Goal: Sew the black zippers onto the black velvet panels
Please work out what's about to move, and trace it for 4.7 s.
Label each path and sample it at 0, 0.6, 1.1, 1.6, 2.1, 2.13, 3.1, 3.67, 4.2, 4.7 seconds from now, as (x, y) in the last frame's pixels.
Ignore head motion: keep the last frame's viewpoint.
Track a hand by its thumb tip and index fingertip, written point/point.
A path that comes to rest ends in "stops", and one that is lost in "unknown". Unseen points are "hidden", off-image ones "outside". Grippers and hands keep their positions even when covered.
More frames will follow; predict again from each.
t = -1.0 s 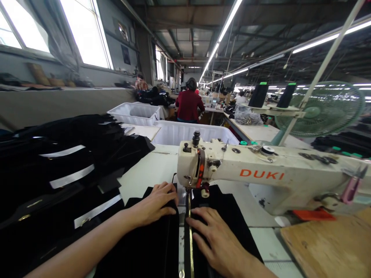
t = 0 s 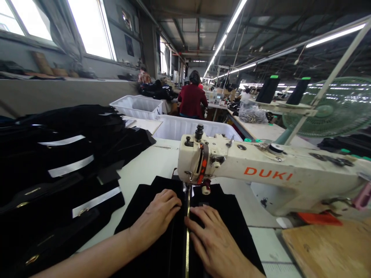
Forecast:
plain black velvet panel: (154, 230) (154, 225) (156, 220) (155, 217) (153, 217) (153, 217) (154, 215) (156, 213) (155, 213) (157, 209)
black velvet panel with gold zipper: (219, 232) (219, 229) (218, 225) (216, 223) (216, 223) (216, 223) (216, 221) (217, 221) (217, 219) (219, 214)
left hand: (177, 205)/(182, 208) (177, 227)/(192, 207) (176, 235)/(190, 206) (176, 234)/(192, 206) (176, 234)/(190, 206) (176, 234)/(190, 206) (174, 228)/(187, 206) (173, 229)/(188, 206) (173, 228)/(190, 203) (178, 219)/(191, 197)
right hand: (192, 232)/(183, 220) (193, 233)/(185, 221) (193, 231)/(186, 217) (195, 228)/(186, 217) (200, 229)/(187, 207) (200, 229)/(187, 207) (200, 228)/(187, 207) (200, 228)/(188, 207) (198, 222)/(187, 202) (198, 215)/(188, 197)

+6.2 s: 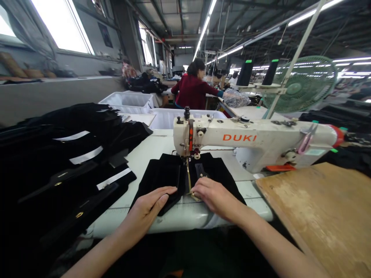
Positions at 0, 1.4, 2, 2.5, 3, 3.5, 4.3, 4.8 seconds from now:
plain black velvet panel: (159, 184) (159, 189) (158, 190) (157, 188) (158, 189) (161, 175) (162, 161) (162, 160)
black velvet panel with gold zipper: (210, 181) (211, 189) (210, 186) (210, 186) (208, 185) (207, 177) (208, 164) (207, 162)
left hand: (167, 195)/(176, 191) (168, 220)/(189, 205) (163, 225)/(188, 207) (165, 226)/(189, 208) (164, 221)/(189, 208) (171, 198)/(190, 193) (174, 181)/(186, 170) (176, 179)/(187, 168)
right hand: (196, 193)/(190, 196) (164, 242)/(167, 255) (190, 209)/(182, 205) (196, 215)/(188, 199) (189, 206)/(183, 206) (187, 191)/(186, 194) (186, 172)/(185, 172) (191, 171)/(189, 162)

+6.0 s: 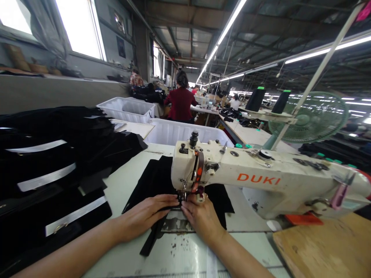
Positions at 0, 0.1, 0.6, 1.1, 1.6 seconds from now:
left hand: (166, 211)/(179, 204) (166, 211)/(179, 203) (163, 219)/(183, 208) (169, 216)/(182, 202) (172, 216)/(180, 205)

